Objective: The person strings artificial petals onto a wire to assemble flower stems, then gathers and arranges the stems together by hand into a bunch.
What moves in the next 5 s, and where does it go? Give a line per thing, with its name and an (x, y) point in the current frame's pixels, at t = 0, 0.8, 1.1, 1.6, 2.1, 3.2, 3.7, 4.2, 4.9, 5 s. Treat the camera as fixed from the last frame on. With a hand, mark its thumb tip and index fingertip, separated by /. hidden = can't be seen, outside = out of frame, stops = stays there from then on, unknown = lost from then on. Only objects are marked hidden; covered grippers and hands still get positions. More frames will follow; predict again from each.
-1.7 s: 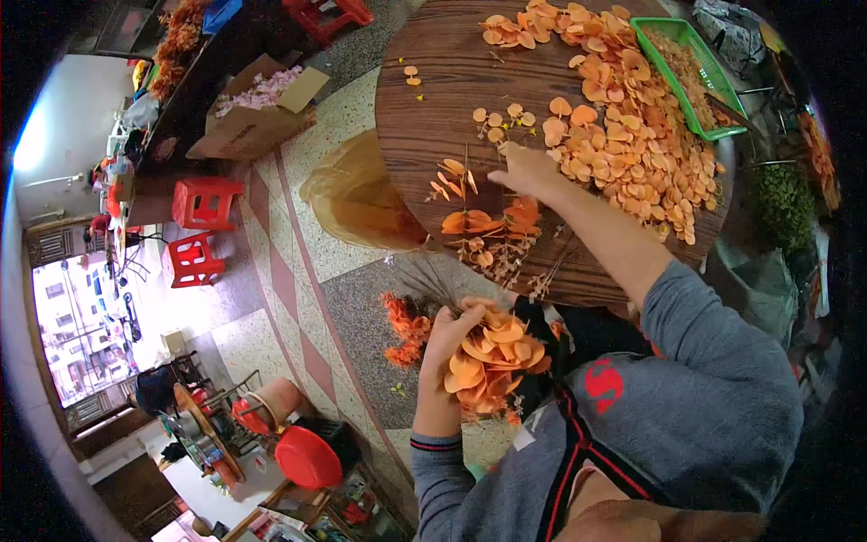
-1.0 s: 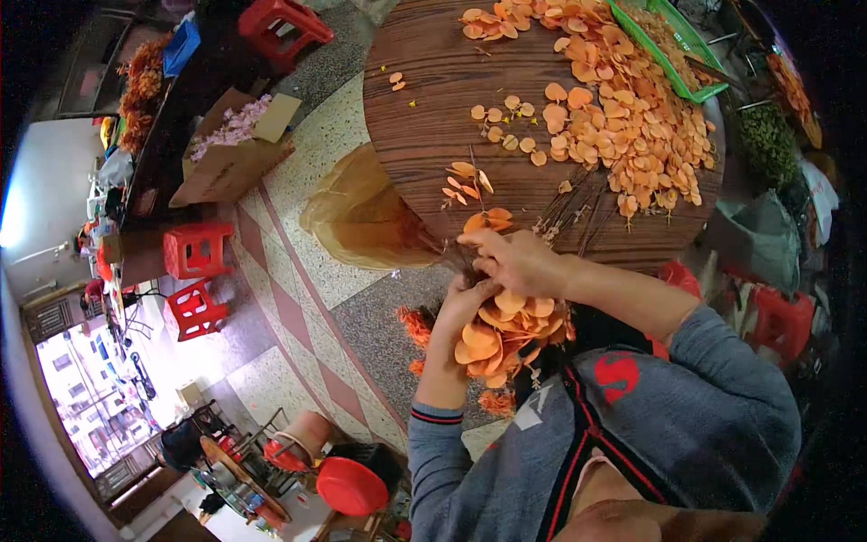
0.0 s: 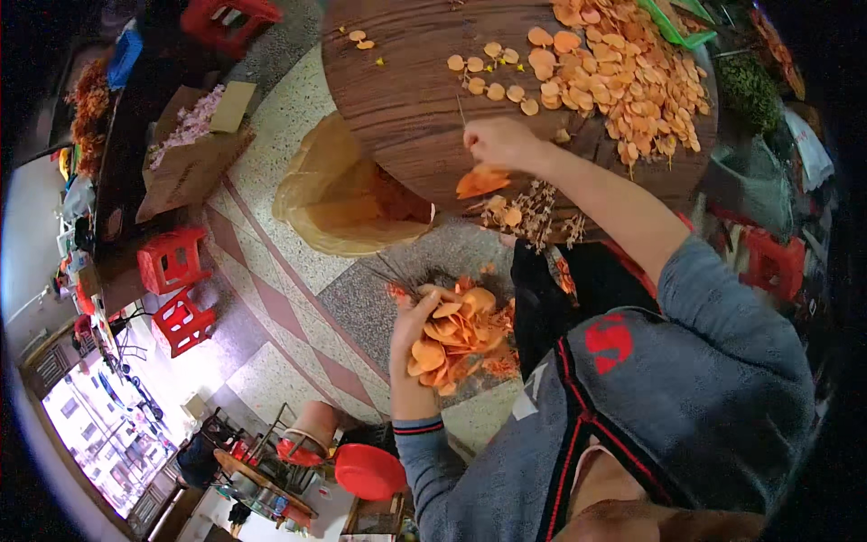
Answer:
bunch of orange artificial leaf stems: (458, 335) (522, 358) (575, 363) (577, 367) (568, 365) (620, 353) (620, 356) (607, 370) stops
left hand: (437, 293)/(448, 297) (498, 300)/(499, 280) (528, 326)/(528, 304) (553, 338)/(561, 334) (533, 335)/(546, 329) (602, 302)/(606, 306) (593, 308)/(597, 309) (580, 324)/(584, 326) (593, 335)/(591, 331) (593, 339)/(586, 331)
right hand: (474, 147)/(472, 143) (504, 308)/(498, 299) (545, 323)/(549, 317) (489, 207)/(487, 206) (473, 174)/(469, 168) (546, 334)/(544, 325) (532, 329)/(540, 317) (571, 347)/(563, 342) (583, 342)/(569, 351) (581, 343)/(568, 351)

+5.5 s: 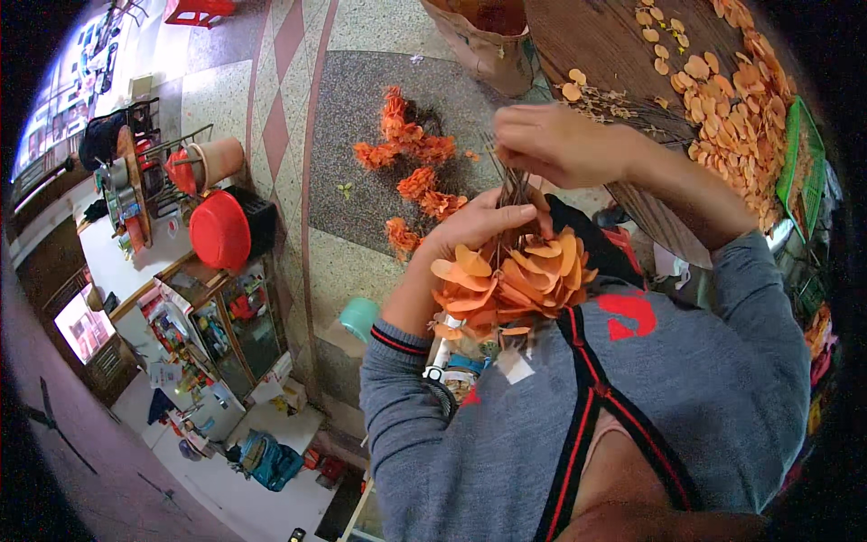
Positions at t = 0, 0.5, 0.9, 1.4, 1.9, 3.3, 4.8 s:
bunch of orange artificial leaf stems: (515, 271) (515, 253) (466, 211) (494, 232) (479, 260) (496, 276) (460, 253)
left hand: (534, 211)/(545, 211) (516, 159)/(517, 184) (423, 110)/(447, 125) (469, 150)/(478, 166) (441, 179)/(454, 195) (468, 191)/(486, 198) (455, 191)/(460, 183)
right hand: (512, 164)/(520, 156) (425, 40)/(423, 46) (348, 95)/(363, 95) (400, 127)/(410, 121) (474, 146)/(454, 134) (502, 156)/(478, 144) (479, 193)/(434, 90)

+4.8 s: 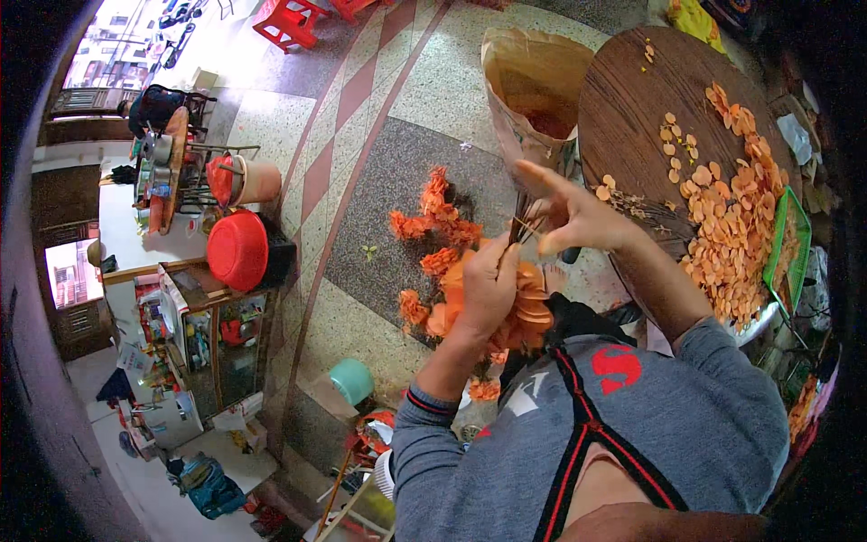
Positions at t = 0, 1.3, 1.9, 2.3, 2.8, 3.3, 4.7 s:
bunch of orange artificial leaf stems: (512, 298) (576, 312) (567, 308) (560, 320) (564, 304) (582, 323) (587, 310)
thin rubber band: (523, 228) (574, 248) (568, 257) (557, 273) (547, 261) (570, 253) (549, 218)
left hand: (517, 249)/(520, 244) (572, 252)/(577, 243) (556, 260)/(557, 238) (547, 277)/(547, 267) (537, 266)/(544, 260) (540, 263)/(549, 249) (553, 240)/(565, 248)
right hand: (541, 249)/(519, 169) (599, 258)/(572, 182) (602, 253)/(565, 180) (592, 262)/(535, 205) (585, 270)/(535, 185) (609, 253)/(577, 217) (555, 203)/(563, 130)

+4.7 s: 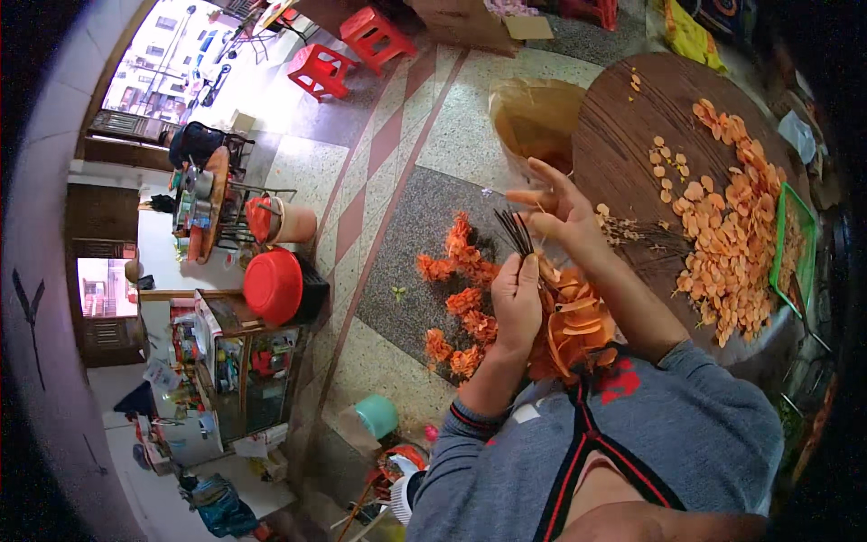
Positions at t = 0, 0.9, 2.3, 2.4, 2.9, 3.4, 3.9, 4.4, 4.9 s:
bunch of orange artificial leaf stems: (566, 314) (551, 315) (562, 315) (560, 320) (546, 322) (476, 305) (541, 320) (563, 344) (590, 337)
thin rubber band: (526, 236) (521, 262) (507, 241) (505, 244) (497, 225) (527, 274) (507, 260) (515, 263) (550, 248)
left hand: (531, 255)/(543, 261) (516, 263)/(523, 257) (520, 259)/(526, 255) (515, 261)/(523, 257) (519, 264)/(519, 256) (521, 278)/(515, 265) (517, 271)/(518, 259) (510, 270)/(526, 269) (548, 257)/(562, 255)
right hand: (528, 223)/(533, 163) (551, 264)/(511, 220) (516, 229)/(518, 165) (513, 231)/(508, 169) (493, 243)/(494, 147) (522, 267)/(477, 220) (532, 214)/(514, 199) (527, 265)/(516, 253) (574, 235)/(568, 240)

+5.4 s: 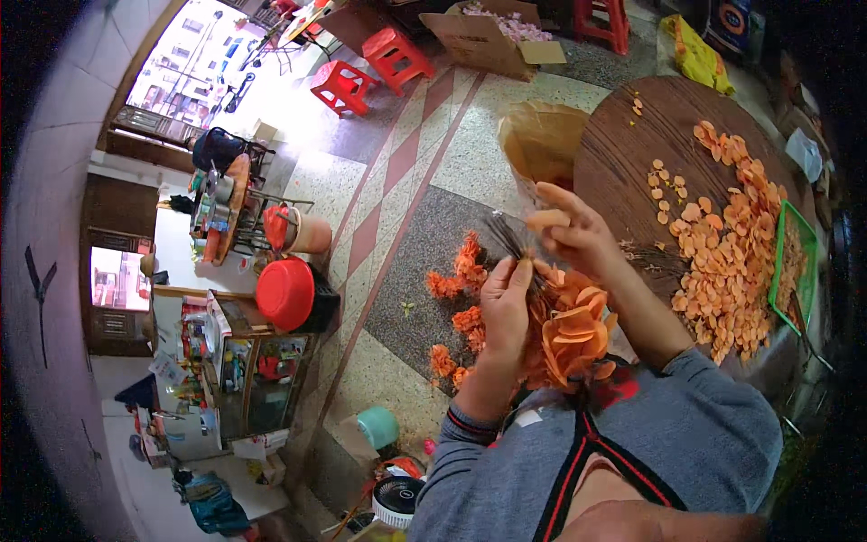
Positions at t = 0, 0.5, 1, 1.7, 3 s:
bunch of orange artificial leaf stems: (566, 325) (546, 336) (524, 329) (499, 324) (495, 343)
thin rubber band: (526, 252) (499, 246) hidden hidden hidden
left hand: (525, 263)/(535, 253) (512, 271)/(524, 268) (503, 275)/(501, 260) (478, 266)/(479, 259) (482, 302)/(477, 291)
right hand: (552, 233)/(534, 202) (502, 235)/(507, 173) (485, 246)/(481, 175) (460, 239)/(444, 177) (467, 281)/(459, 280)

